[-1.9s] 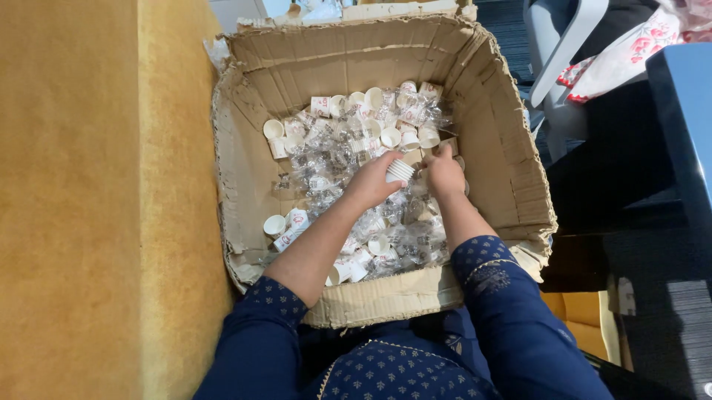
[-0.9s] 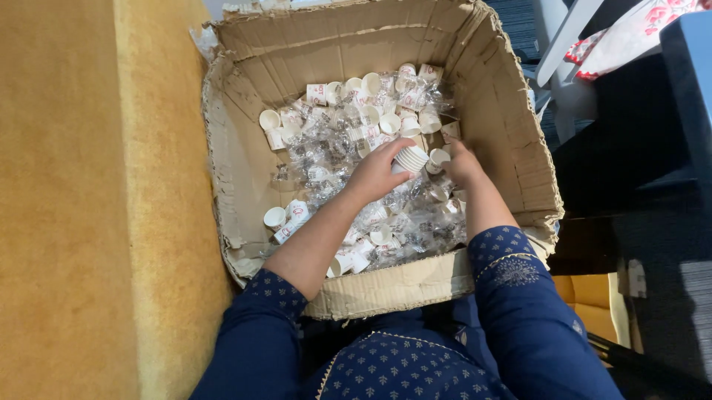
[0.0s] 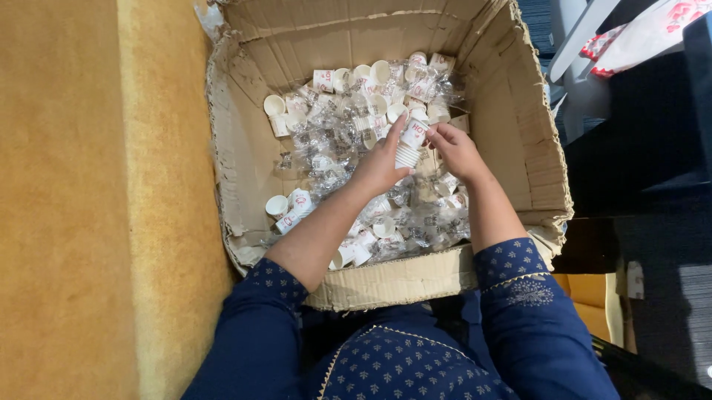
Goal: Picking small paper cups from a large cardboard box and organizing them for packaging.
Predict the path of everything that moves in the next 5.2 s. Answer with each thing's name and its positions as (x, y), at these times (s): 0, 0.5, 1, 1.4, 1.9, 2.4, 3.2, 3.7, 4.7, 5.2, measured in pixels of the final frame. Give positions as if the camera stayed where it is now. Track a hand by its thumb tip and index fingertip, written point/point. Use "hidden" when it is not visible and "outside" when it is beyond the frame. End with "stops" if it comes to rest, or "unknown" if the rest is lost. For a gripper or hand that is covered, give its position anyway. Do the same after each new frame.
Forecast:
stack of nested white paper cups: (407, 153) (411, 155) (411, 158) (410, 155) (411, 155) (412, 150) (412, 153) (413, 156) (493, 124) (493, 125)
small white paper cup with red print: hidden hidden hidden (437, 135) (447, 117) (422, 132) hidden hidden hidden hidden
left hand: (409, 173)/(396, 111) (411, 172)/(411, 140) (412, 173)/(414, 138) (413, 173)/(413, 137) (413, 173)/(414, 136) (414, 170)/(409, 113) (412, 172)/(414, 131) (408, 179)/(404, 122) (435, 192)/(437, 175) (405, 175)/(417, 154)
right hand: (428, 132)/(425, 141) (446, 169)/(461, 156) (442, 174)/(444, 161) (447, 119)/(438, 127) (455, 124)/(460, 97) (426, 141)/(426, 129) (438, 178)/(446, 168) (427, 146)/(424, 141) (478, 129)/(511, 108) (480, 130)/(512, 107)

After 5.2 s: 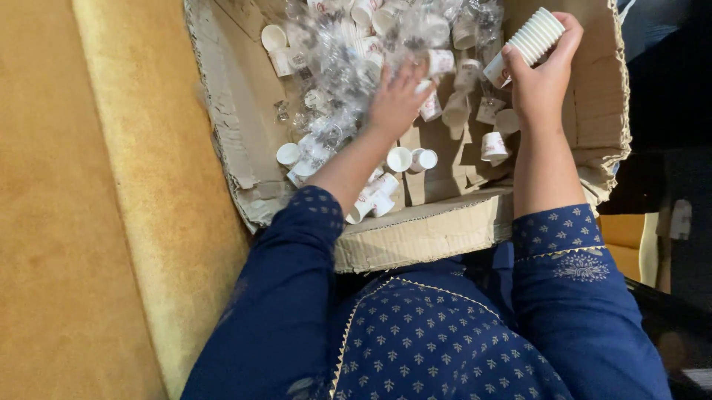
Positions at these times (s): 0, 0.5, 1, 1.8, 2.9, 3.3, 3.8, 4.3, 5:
stack of nested white paper cups: (525, 46) (521, 49) (521, 47) (516, 50) (417, 112) (448, 84) (428, 114) (455, 94) (439, 114)
small white paper cup with red print: hidden hidden hidden hidden (396, 83) (396, 83) (396, 83) (396, 83) (405, 97)
left hand: (417, 113)/(431, 88) (452, 152)/(449, 153) (414, 207)/(408, 200) (405, 141)/(407, 129) (402, 105)/(405, 107) (371, 151)/(367, 131) (432, 104)/(415, 94) (389, 106)/(390, 102) (445, 85)/(430, 82)
right hand: (509, 53)/(553, 20) (501, 60)/(544, 23) (503, 58)/(545, 18) (496, 65)/(539, 24) (428, 130)/(399, 94) (439, 111)/(453, 52) (432, 144)/(423, 75) (446, 123)/(461, 63) (434, 145)/(433, 81)

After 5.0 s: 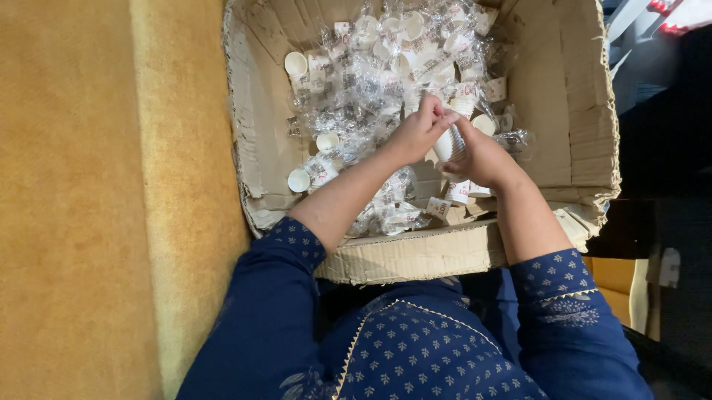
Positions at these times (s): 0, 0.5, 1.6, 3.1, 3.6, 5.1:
stack of nested white paper cups: (448, 142) (462, 137) (467, 123) (455, 136) (514, 103) (499, 110)
left hand: (455, 117)/(441, 114) (415, 122)/(423, 117) (395, 142)/(388, 125) (446, 112)/(443, 99) (427, 150)/(437, 141) (438, 184)/(442, 179)
right hand: (442, 171)/(445, 113) (456, 163)/(463, 103) (455, 151)/(475, 90) (449, 166)/(461, 98) (483, 127)/(558, 70) (475, 137)/(534, 71)

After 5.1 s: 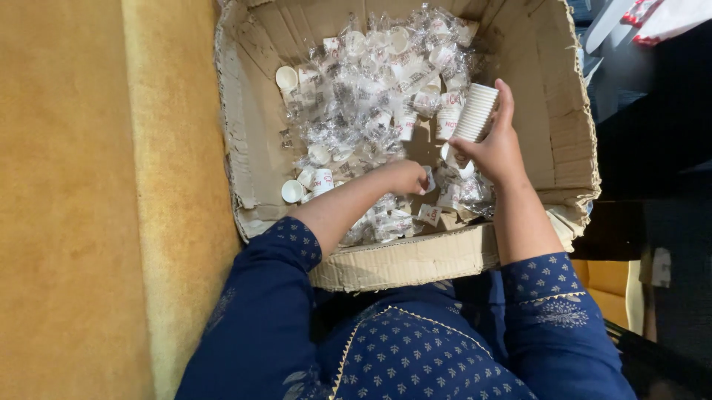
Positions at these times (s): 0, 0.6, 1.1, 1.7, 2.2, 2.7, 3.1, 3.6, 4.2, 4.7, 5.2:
stack of nested white paper cups: (473, 118) (433, 138) (445, 130) (470, 121) (473, 122) (461, 123) (436, 138) (427, 140) (450, 131) (476, 116) (483, 113)
small white paper cup with red print: (427, 179) (425, 97) (447, 104) hidden hidden hidden hidden hidden hidden hidden hidden
small white paper cup with red print: hidden hidden hidden hidden hidden hidden (421, 85) (423, 113) hidden hidden hidden
left hand: (421, 191)/(425, 186) (417, 100)/(420, 86) (423, 111)/(427, 100) (421, 165)/(420, 137) (376, 67)/(366, 57) (384, 101)/(379, 72) (426, 77)/(421, 78) (426, 105)/(416, 107) (416, 94)/(415, 96) (403, 157)/(385, 138) (403, 161)/(396, 155)
right hand: (452, 143)/(503, 81) (431, 173)/(445, 104) (431, 161)/(465, 93) (449, 149)/(502, 83) (449, 148)/(508, 86) (442, 147)/(488, 85) (422, 164)/(453, 93) (428, 178)/(438, 102) (435, 160)/(468, 94) (451, 140)/(512, 82) (455, 136)/(521, 82)

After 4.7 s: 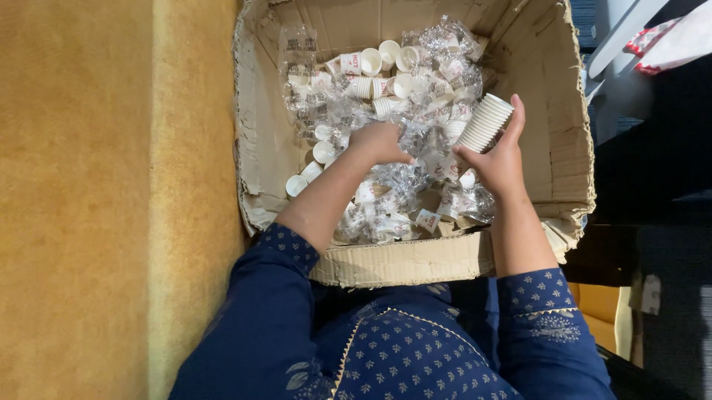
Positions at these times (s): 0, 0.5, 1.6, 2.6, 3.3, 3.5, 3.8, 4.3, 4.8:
stack of nested white paper cups: (482, 127) (488, 124) (506, 119) (474, 124) (457, 139) (468, 142) (476, 135) (474, 134) (464, 162)
clear printed plastic sleeve: (414, 167) (420, 160) (456, 150) (446, 145) (441, 157) (443, 165) (457, 148) (457, 143) (461, 159)
left hand: (408, 163)/(391, 143) (408, 167)/(401, 161) (458, 175)/(462, 139) (460, 164)/(450, 108) (462, 170)/(451, 98) (454, 156)/(452, 98) (460, 170)/(469, 105) (462, 163)/(459, 122) (459, 185)/(475, 147)
right hand: (456, 149)/(518, 96) (460, 145)/(527, 97) (474, 139)/(548, 104) (496, 133)/(508, 113) (469, 146)/(477, 130) (486, 135)/(495, 126) (494, 133)/(506, 124) (517, 127)/(513, 114) (458, 159)/(488, 122)

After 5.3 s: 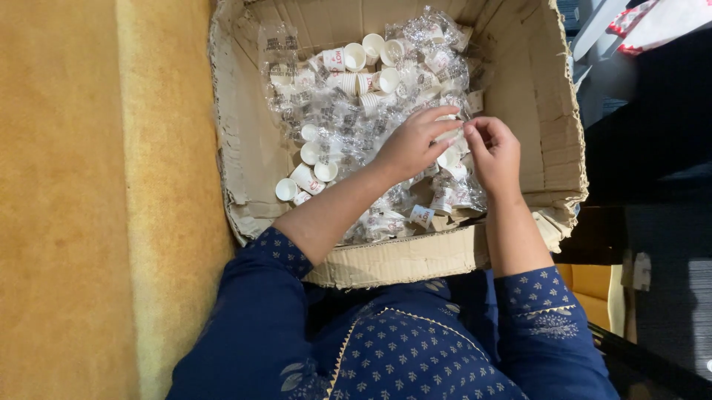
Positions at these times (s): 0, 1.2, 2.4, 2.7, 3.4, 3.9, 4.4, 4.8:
stack of nested white paper cups: (447, 139) (438, 158) (426, 174) (418, 187) (427, 165) (428, 153) (659, 170) outside
clear printed plastic sleeve: (451, 139) (438, 156) (426, 169) (418, 182) (427, 165) (428, 153) (659, 170) outside
left hand: (450, 143)/(459, 124) (444, 121)/(438, 90) (434, 116)/(432, 112) (431, 118)/(423, 113) (424, 115)/(427, 114) (424, 103)/(441, 124) (399, 128)/(399, 129) (465, 130)/(467, 125)
right hand: (468, 128)/(470, 128) (459, 133)/(465, 134) (440, 151)/(452, 125) (435, 158)/(438, 148) (444, 152)/(444, 125) (432, 155)/(444, 117) (598, 169)/(663, 138) outside

